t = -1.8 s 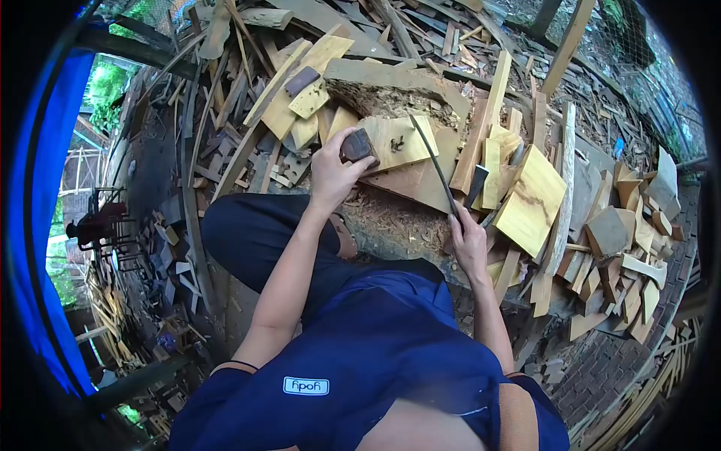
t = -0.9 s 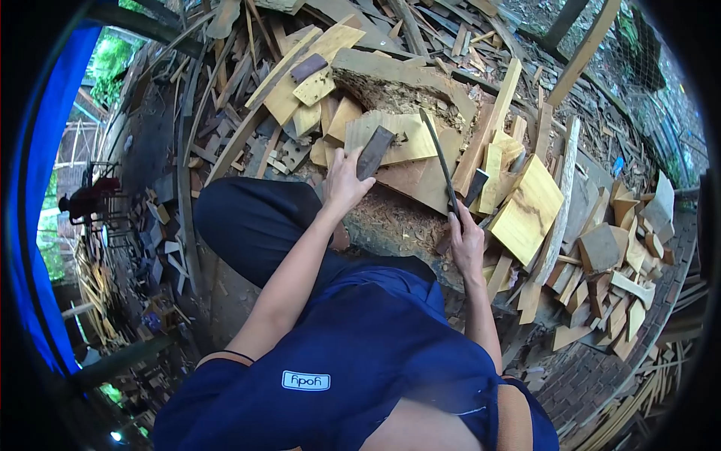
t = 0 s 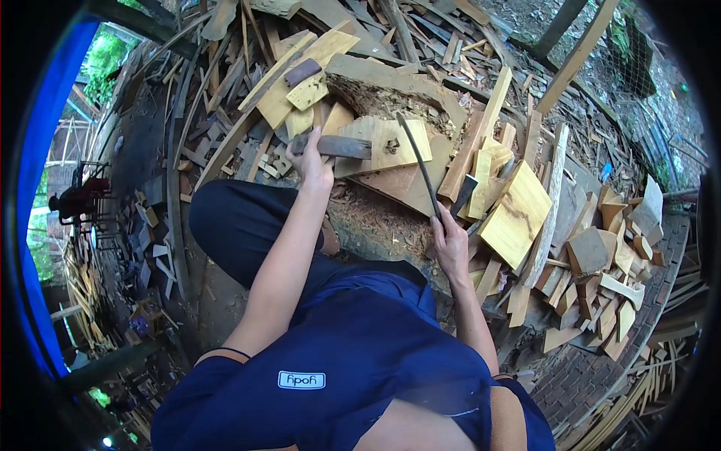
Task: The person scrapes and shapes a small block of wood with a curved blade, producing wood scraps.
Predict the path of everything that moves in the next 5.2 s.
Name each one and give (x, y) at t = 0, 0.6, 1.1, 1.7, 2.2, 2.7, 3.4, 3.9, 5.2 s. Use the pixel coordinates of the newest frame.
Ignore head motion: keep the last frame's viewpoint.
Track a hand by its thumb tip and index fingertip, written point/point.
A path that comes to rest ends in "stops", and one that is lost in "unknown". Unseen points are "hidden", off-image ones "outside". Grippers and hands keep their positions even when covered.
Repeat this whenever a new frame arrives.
dark brown wood block: (335, 147) (342, 151) (342, 136) (350, 129) (346, 128) (350, 124) (344, 130) stops
long curved dark blade: (422, 167) (392, 165) (373, 143) (378, 126) (366, 113) (373, 119) (354, 91) (367, 104) (372, 126)
left hand: (318, 127)/(300, 138) (343, 166)/(317, 147) (347, 142)/(324, 126) (355, 127)/(333, 122) (348, 130)/(328, 117) (360, 130)/(337, 116) (345, 133)/(328, 126) (354, 141)/(335, 125) (348, 138)/(332, 129)
right hand: (434, 218)/(438, 200) (403, 220)/(412, 210) (391, 192)/(395, 158) (401, 175)/(400, 141) (390, 164)/(386, 130) (399, 168)/(394, 137) (385, 155)/(379, 115) (395, 166)/(391, 126) (404, 186)/(398, 155)

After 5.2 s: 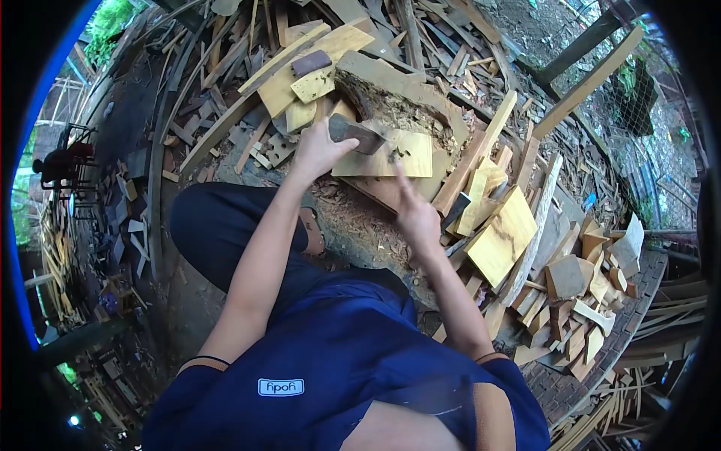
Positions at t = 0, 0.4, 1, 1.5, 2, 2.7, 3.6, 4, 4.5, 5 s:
long curved dark blade: (380, 132) (397, 96) (393, 106) (390, 126) (387, 128) (397, 104) (382, 134) (385, 124) (399, 102) (405, 100)
left hand: (355, 142)/(339, 129) (351, 154)/(340, 129) (368, 148)/(345, 130) (357, 140)/(336, 134) (363, 141)/(344, 126) (362, 143)/(342, 131) (364, 129)/(342, 118) (365, 130)/(343, 117) (359, 130)/(337, 122) (359, 131)/(336, 122)
right hand: (403, 197)/(401, 165) (409, 179)/(418, 140) (409, 175)/(419, 132) (405, 179)/(409, 146) (402, 175)/(405, 145) (406, 170)/(413, 133) (396, 182)/(399, 151) (398, 178)/(403, 144) (405, 163)/(414, 127) (406, 163)/(416, 127)

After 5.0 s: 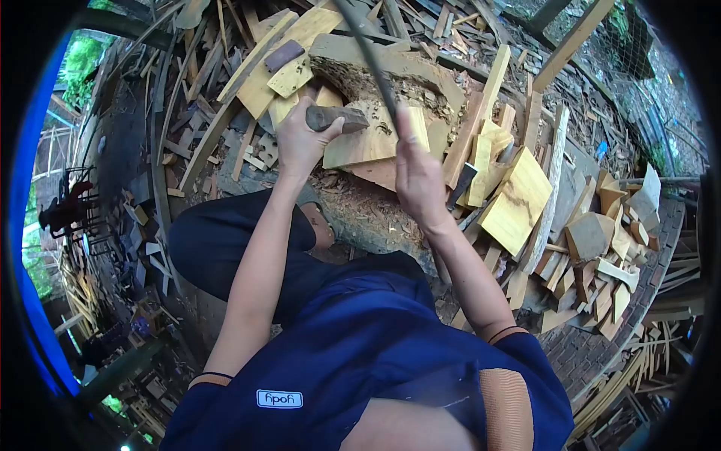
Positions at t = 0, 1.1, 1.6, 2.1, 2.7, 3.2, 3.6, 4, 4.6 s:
long curved dark blade: (380, 79) (366, 96) (374, 102) (366, 97) (360, 119) (358, 116) (372, 85) (385, 80) (396, 76)
left hand: (340, 120)/(315, 116) (344, 124)/(317, 117) (337, 118)/(314, 112) (338, 134)/(310, 116) stops
right hand: (395, 148)/(398, 107) (390, 159)/(389, 118) (392, 161)/(395, 122) (389, 161)/(390, 121) (392, 174)/(385, 141) (390, 169)/(386, 133) (389, 152)/(391, 105) (401, 151)/(404, 103) (402, 149)/(407, 103)

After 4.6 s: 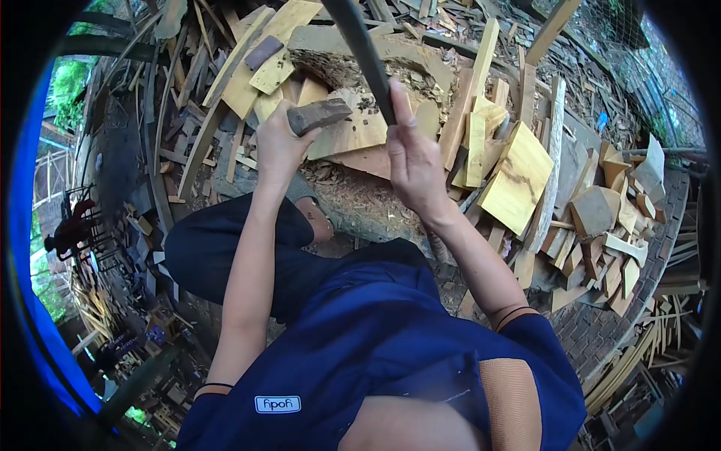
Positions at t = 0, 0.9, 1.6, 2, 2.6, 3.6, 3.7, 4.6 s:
long curved dark blade: (368, 61) (351, 68) (365, 57) (344, 60) (353, 102) (352, 82) (361, 60) (347, 94)
left hand: (317, 129)/(295, 113) (322, 130)/(299, 113) (323, 125)/(301, 104) (313, 128)/(292, 112) (319, 128)/(297, 112) (328, 117)/(305, 110) (328, 117)/(305, 110) (332, 113)/(310, 104)
right hand: (384, 136)/(383, 87) (383, 131)/(382, 84) (382, 130)/(384, 80) (376, 131)/(372, 86) (384, 147)/(380, 118) (388, 136)/(379, 97) (389, 121)/(387, 70) (385, 140)/(375, 106)

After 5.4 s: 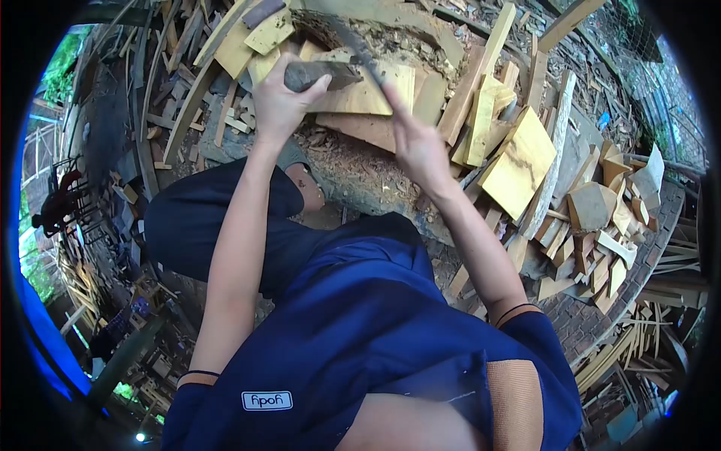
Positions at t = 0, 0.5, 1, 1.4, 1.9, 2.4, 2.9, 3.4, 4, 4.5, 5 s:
dark brown wood block: (321, 76) (322, 72) (323, 74) (316, 77) (316, 77) (317, 77) (317, 79) (315, 76) (312, 75) (322, 70) (293, 65)
long curved dark blade: (364, 59) (369, 46) (381, 39) (382, 33) (375, 38) (362, 56) (354, 64) (341, 65) (359, 49) (356, 54) (383, 73)
left hand: (329, 76)/(303, 70) (331, 72)/(306, 63) (332, 77)/(307, 68) (321, 79)/(299, 72) (324, 80)/(301, 71) (322, 78)/(297, 71) (324, 84)/(299, 74) (324, 80)/(300, 71) (319, 78)/(291, 69) (330, 77)/(304, 62) (280, 53)/(270, 53)
right hand: (396, 122)/(390, 82) (396, 111)/(393, 68) (397, 103)/(397, 58) (401, 97)/(404, 49) (399, 101)/(399, 57) (392, 113)/(388, 75) (394, 120)/(389, 84) (380, 124)/(372, 87) (392, 110)/(388, 70) (384, 111)/(383, 75) (390, 123)/(413, 96)

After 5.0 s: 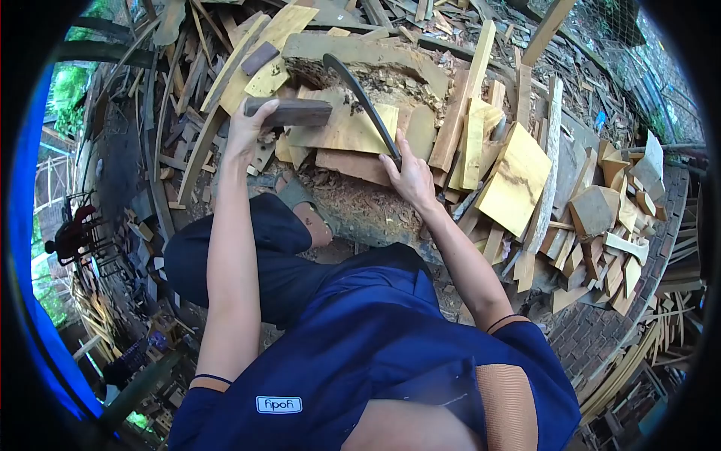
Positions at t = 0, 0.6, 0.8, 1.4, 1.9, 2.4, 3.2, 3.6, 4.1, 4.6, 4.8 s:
dark brown wood block: (290, 112) (318, 144) (319, 125) stops
long curved dark blade: (372, 112) (374, 110) (374, 112) (330, 75) (337, 80) (353, 97) (349, 77) (344, 66) (352, 85) (362, 99) (360, 71)
left hand: (276, 102)/(268, 102) (297, 142)/(292, 135) (324, 132)/(300, 121) (325, 137)/(301, 120) (324, 138)/(300, 120) (324, 136)/(300, 119) (325, 138)/(303, 120) (322, 140)/(299, 123) stops
right hand: (383, 158)/(402, 130) (393, 162)/(405, 131) (392, 159)/(403, 125) (374, 148)/(368, 98) (383, 154)/(373, 106) (392, 162)/(384, 122) (378, 147)/(374, 99) (385, 142)/(373, 94) (393, 155)/(386, 108) (401, 160)/(395, 123) (388, 155)/(389, 102)

